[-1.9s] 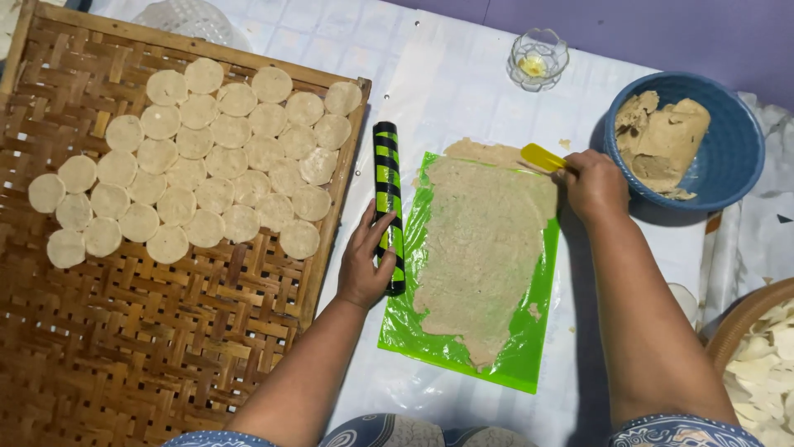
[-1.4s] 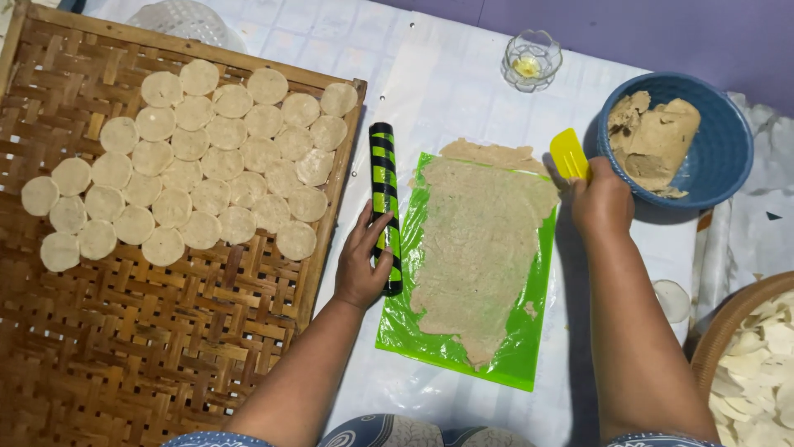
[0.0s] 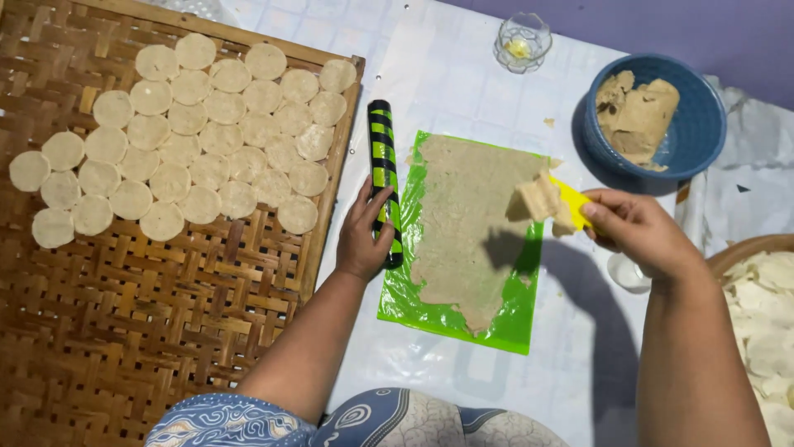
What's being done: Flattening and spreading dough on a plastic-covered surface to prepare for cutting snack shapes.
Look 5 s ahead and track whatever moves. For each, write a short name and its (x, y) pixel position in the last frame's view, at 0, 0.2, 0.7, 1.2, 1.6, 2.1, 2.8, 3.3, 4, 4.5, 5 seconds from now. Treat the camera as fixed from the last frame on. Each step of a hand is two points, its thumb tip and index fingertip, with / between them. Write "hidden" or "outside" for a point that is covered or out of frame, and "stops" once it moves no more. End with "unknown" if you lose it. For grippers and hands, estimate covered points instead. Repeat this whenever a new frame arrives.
green and black striped rolling pin: (385, 184) (388, 179) (387, 175) (470, 220) (517, 293) (509, 261) (503, 278) (502, 293) (504, 249) (499, 281) (501, 276)
yellow plastic spatula: (593, 217) (603, 299) (569, 358) (624, 392) hidden hidden (644, 413) stops
strip of dough trimmings: (541, 202) (545, 279) (529, 291) (529, 293) hidden hidden hidden hidden hidden hidden hidden
left hand: (387, 225)/(391, 188) (387, 220)/(393, 183) (396, 216)/(365, 172) (430, 266)/(429, 221) (470, 299)/(498, 264) (502, 232)/(500, 205) (483, 252)/(484, 224) (471, 284)/(478, 248) (491, 216)/(485, 185) (474, 266)/(479, 231) (455, 289)/(463, 252)
right hand: (590, 212)/(574, 210) (593, 287)/(576, 284) (552, 331)/(548, 288) (600, 359)/(609, 328) (569, 287)/(581, 263) (556, 230)/(567, 209) (535, 266)/(559, 241) (527, 300)/(552, 268) (539, 217)/(559, 198) (515, 276)/(546, 245) (487, 311)/(520, 272)

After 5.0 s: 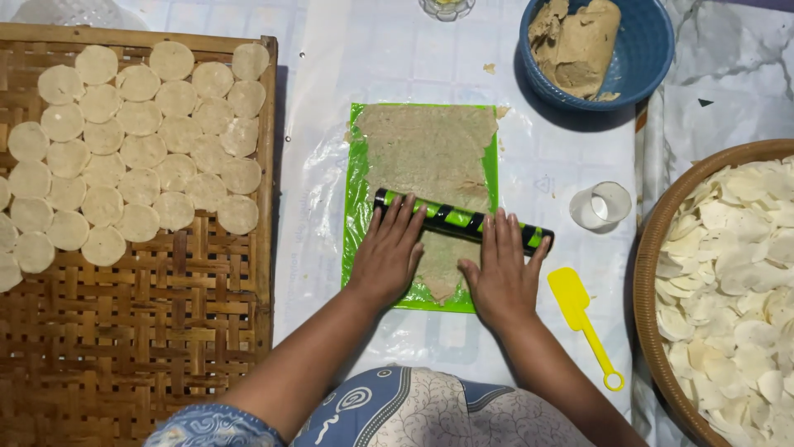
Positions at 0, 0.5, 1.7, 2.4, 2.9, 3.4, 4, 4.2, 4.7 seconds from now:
green and black striped rolling pin: (463, 222) (482, 172) (483, 157) (439, 207) (434, 225) (444, 224) (440, 264) (440, 276) (450, 260)
left hand: (423, 243)/(426, 205) (479, 118)/(467, 92) (503, 103)/(489, 71) (404, 153)/(381, 121) (393, 218)/(392, 188) (402, 185)/(391, 155) (402, 268)/(400, 234) (395, 300)/(399, 265) (399, 270)/(406, 249)
right hand: (459, 260)/(486, 218) (525, 139)/(542, 138) (536, 151)/(554, 155) (474, 184)/(483, 160) (464, 218)/(476, 190) (482, 186)/(492, 164) (476, 266)/(489, 229) (478, 298)/(488, 261) (496, 292)/(493, 258)

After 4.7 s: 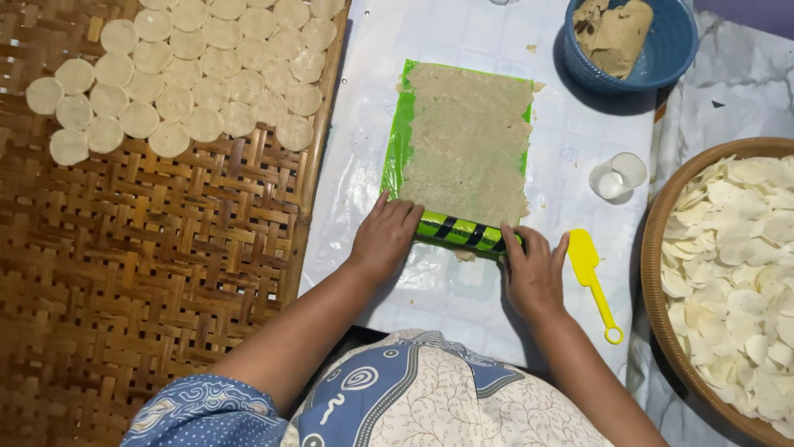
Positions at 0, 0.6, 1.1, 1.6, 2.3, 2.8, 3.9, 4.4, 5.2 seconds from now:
green and black striped rolling pin: (457, 232) (465, 231) (382, 154) (355, 158) (348, 161) stops
yellow plastic spatula: (592, 282) (592, 282) (586, 276) (646, 104) (701, 35) (642, 33) (620, 47) (630, 31) (606, 37)
left hand: (412, 226)/(422, 206) (427, 238)/(433, 204) (366, 208)/(349, 193) (349, 210)/(325, 174) (402, 167)/(393, 127) (590, 45)/(556, 21) (609, 37)/outside (617, 59)/outside (617, 55)/outside
right hand: (501, 259)/(502, 225) (521, 245)/(527, 221) (575, 292)/(590, 265) (641, 108)/(648, 109) (694, 38)/(700, 42) (632, 41)/(641, 41) (617, 35)/(613, 40) (619, 34)/(616, 38) (606, 22)/(599, 32)

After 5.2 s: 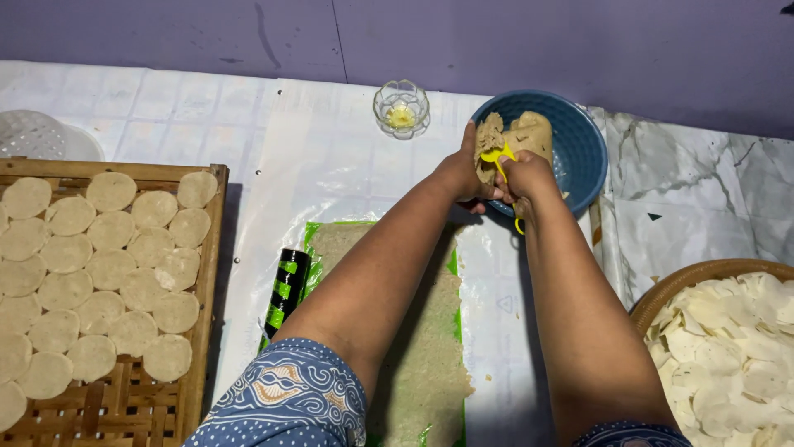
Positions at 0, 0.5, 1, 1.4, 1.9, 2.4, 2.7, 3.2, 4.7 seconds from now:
green and black striped rolling pin: (279, 317) (279, 317) (309, 303) (332, 293) (319, 301) (344, 276) (383, 282) (382, 285) (371, 312)
yellow plastic spatula: (505, 178) (509, 170) (477, 263) (409, 318) (358, 326) (534, 380) (466, 404) stops
scooped lump of dough: (490, 133) (497, 117) (440, 227) (359, 298) (312, 315) (309, 324) stops
left hand: (511, 210)/(475, 132) (496, 190)/(475, 116) (338, 262)/(328, 238) (327, 355)/(295, 316) (316, 366)/(283, 331) (310, 364)/(289, 318) (329, 337)/(330, 294) (326, 297)/(327, 270) (319, 290)/(307, 256)
right hand: (504, 158)/(501, 165) (514, 149)/(509, 152) (484, 246)/(482, 247) (414, 302)/(409, 300) (379, 337)/(374, 295) (543, 389)/(543, 354) (404, 329)/(401, 280) (382, 300)/(398, 256) (379, 280)/(390, 254)

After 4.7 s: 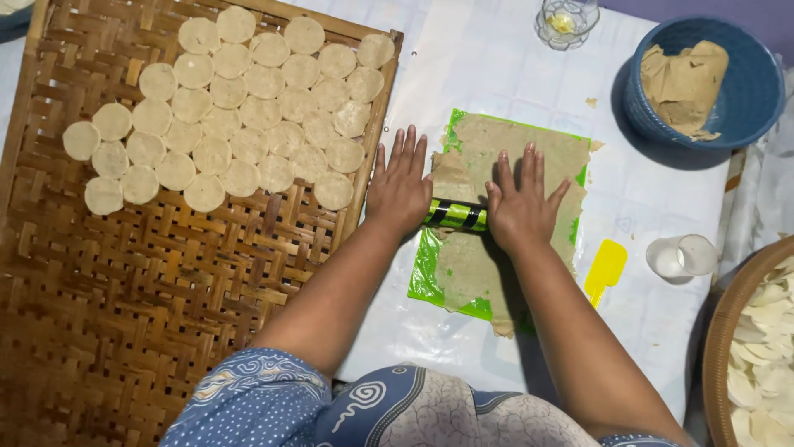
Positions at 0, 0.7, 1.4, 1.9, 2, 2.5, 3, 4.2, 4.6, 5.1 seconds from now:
green and black striped rolling pin: (457, 216) (452, 233) (457, 240) (442, 279) (440, 288) (448, 238) (453, 197) (453, 229) (446, 258) (444, 294)
left hand: (431, 174)/(423, 139) (427, 217)/(418, 185) (430, 181)/(424, 144) (410, 265)/(403, 225) (407, 285)/(399, 246) (405, 238)/(413, 214) (432, 156)/(420, 123) (430, 173)/(425, 137) (414, 231)/(411, 199) (401, 299)/(404, 263)
right hand: (490, 179)/(502, 157) (478, 232)/(497, 201) (499, 195)/(515, 171) (467, 279)/(479, 243) (465, 299)/(478, 259) (497, 264)/(490, 233) (479, 184)/(502, 157) (494, 187)/(509, 164) (477, 251)/(495, 217) (476, 315)/(489, 277)

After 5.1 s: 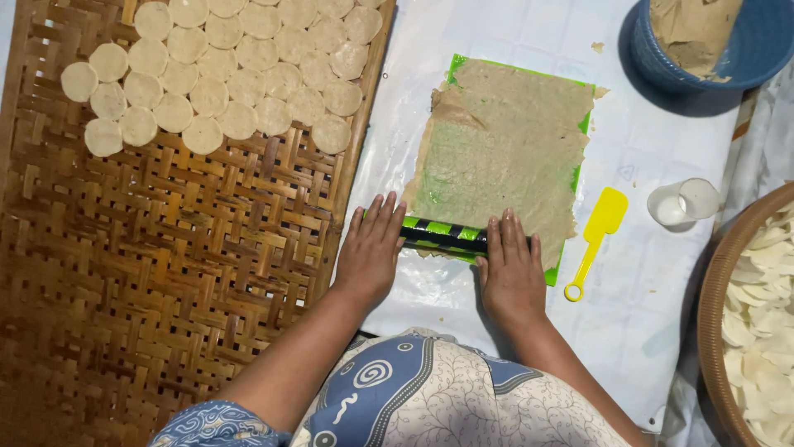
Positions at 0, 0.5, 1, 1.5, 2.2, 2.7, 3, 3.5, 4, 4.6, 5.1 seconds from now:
green and black striped rolling pin: (445, 236) (480, 206) (478, 222) (463, 265) (466, 146) (473, 104) (472, 89) (479, 73) (478, 54) (467, 115) (488, 59)
left hand: (401, 241)/(405, 205) (433, 208)/(443, 178) (451, 188)/(446, 156) (412, 274)/(432, 240) (415, 131)/(416, 106) (444, 52)/(432, 25) (426, 21)/outside (442, 36)/(423, 13) outside (430, 104)/(421, 68) outside
right hand: (477, 258)/(492, 218) (539, 234)/(532, 199) (518, 207)/(528, 181) (509, 295)/(511, 262) (508, 180)/(513, 147) (482, 90)/(508, 67) (496, 68)/(513, 41) (467, 70)/(495, 40) (500, 86)/(507, 53) (467, 131)/(477, 92) (503, 1)/outside

